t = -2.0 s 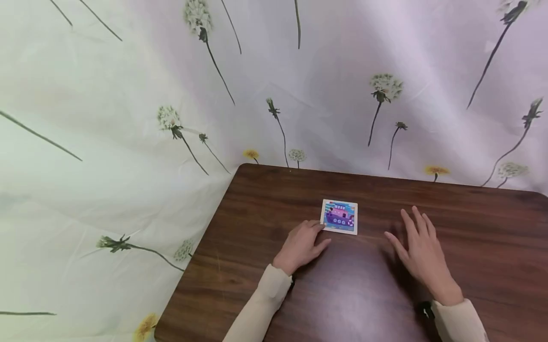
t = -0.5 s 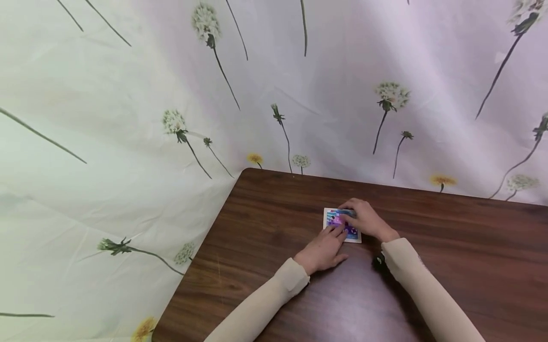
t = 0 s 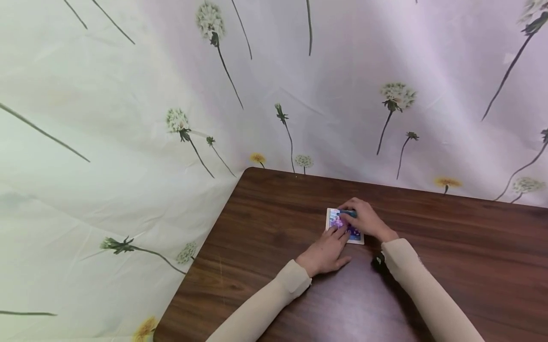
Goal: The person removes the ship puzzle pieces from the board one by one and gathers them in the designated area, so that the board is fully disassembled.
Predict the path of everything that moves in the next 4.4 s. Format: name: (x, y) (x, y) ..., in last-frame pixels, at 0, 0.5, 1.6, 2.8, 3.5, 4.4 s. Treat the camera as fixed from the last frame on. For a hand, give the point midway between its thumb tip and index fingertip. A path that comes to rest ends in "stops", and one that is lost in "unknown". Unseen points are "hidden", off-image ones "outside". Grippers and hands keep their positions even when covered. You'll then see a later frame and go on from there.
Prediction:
blue and white corner puzzle piece: (335, 216) (334, 216) (337, 211) (381, 218) (382, 219) hidden
right hand: (329, 212) (328, 211) (332, 210) (375, 215) (375, 212) (346, 207)

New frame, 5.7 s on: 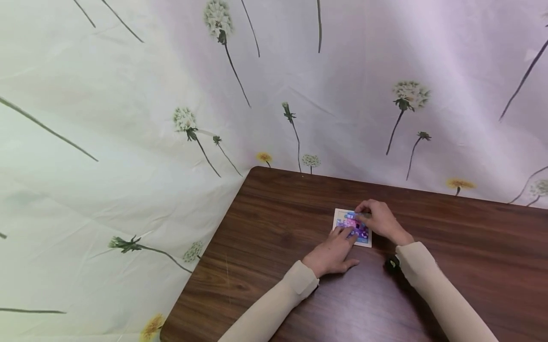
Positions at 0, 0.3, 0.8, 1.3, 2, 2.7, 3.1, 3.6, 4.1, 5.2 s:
blue puzzle piece with ship windows: (352, 217) (353, 216) (351, 216) (356, 213) (380, 213) (403, 220) (410, 224) (411, 224) (410, 224) (414, 226)
right hand: (345, 215) (345, 215) (343, 215) (350, 210) (374, 210) (397, 218) (403, 219) (403, 223) (400, 221) (358, 213)

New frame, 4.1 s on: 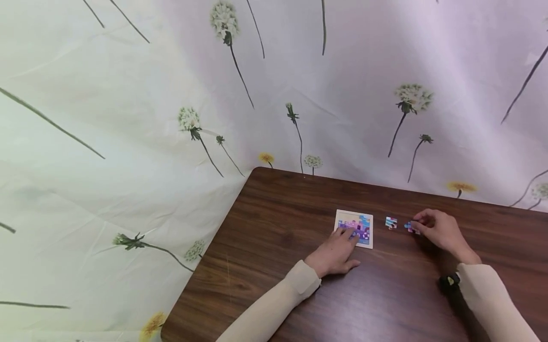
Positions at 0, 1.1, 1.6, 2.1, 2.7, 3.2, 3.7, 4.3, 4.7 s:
right hand: (401, 223) (359, 215) (356, 218) stops

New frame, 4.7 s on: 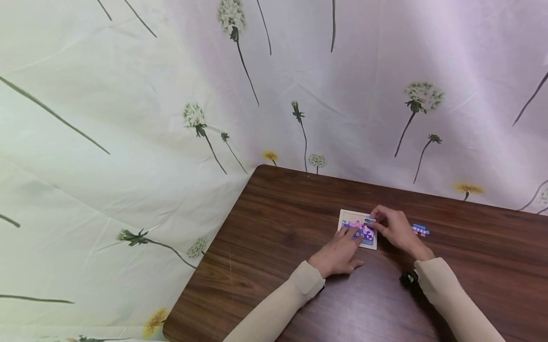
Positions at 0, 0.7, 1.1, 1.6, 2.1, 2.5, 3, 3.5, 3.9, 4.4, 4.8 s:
light blue corner puzzle piece: (370, 221) (371, 222) (372, 223) (389, 217) (416, 222) (432, 225) (440, 234) stops
right hand: (358, 222) (357, 225) (358, 225) (374, 217) (404, 218) (421, 223) (428, 229) (428, 233) (416, 226) (364, 233) (361, 230)

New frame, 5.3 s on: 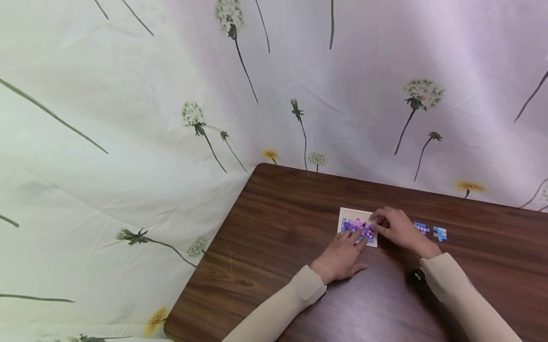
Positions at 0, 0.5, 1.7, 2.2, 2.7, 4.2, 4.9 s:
purple and blue edge puzzle piece: (347, 224) (347, 224) (350, 224) (351, 223) (370, 212) (395, 236) (393, 239)
right hand: (360, 222) (344, 215) (341, 220) (344, 217) (362, 211) (385, 234) (370, 221)

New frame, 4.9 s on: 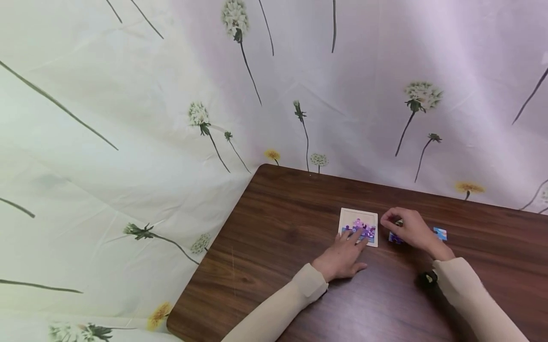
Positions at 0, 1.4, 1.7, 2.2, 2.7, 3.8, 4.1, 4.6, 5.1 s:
pink puzzle piece: (359, 225) (359, 225) (359, 225) (359, 225) (359, 225) (365, 221) (380, 220) (398, 223) (407, 229)
left hand: (356, 251) (359, 258) (363, 261) stops
right hand: (371, 222) (347, 221) (348, 220) (348, 220) (347, 218) (355, 212) (369, 213) (389, 217) (397, 223)

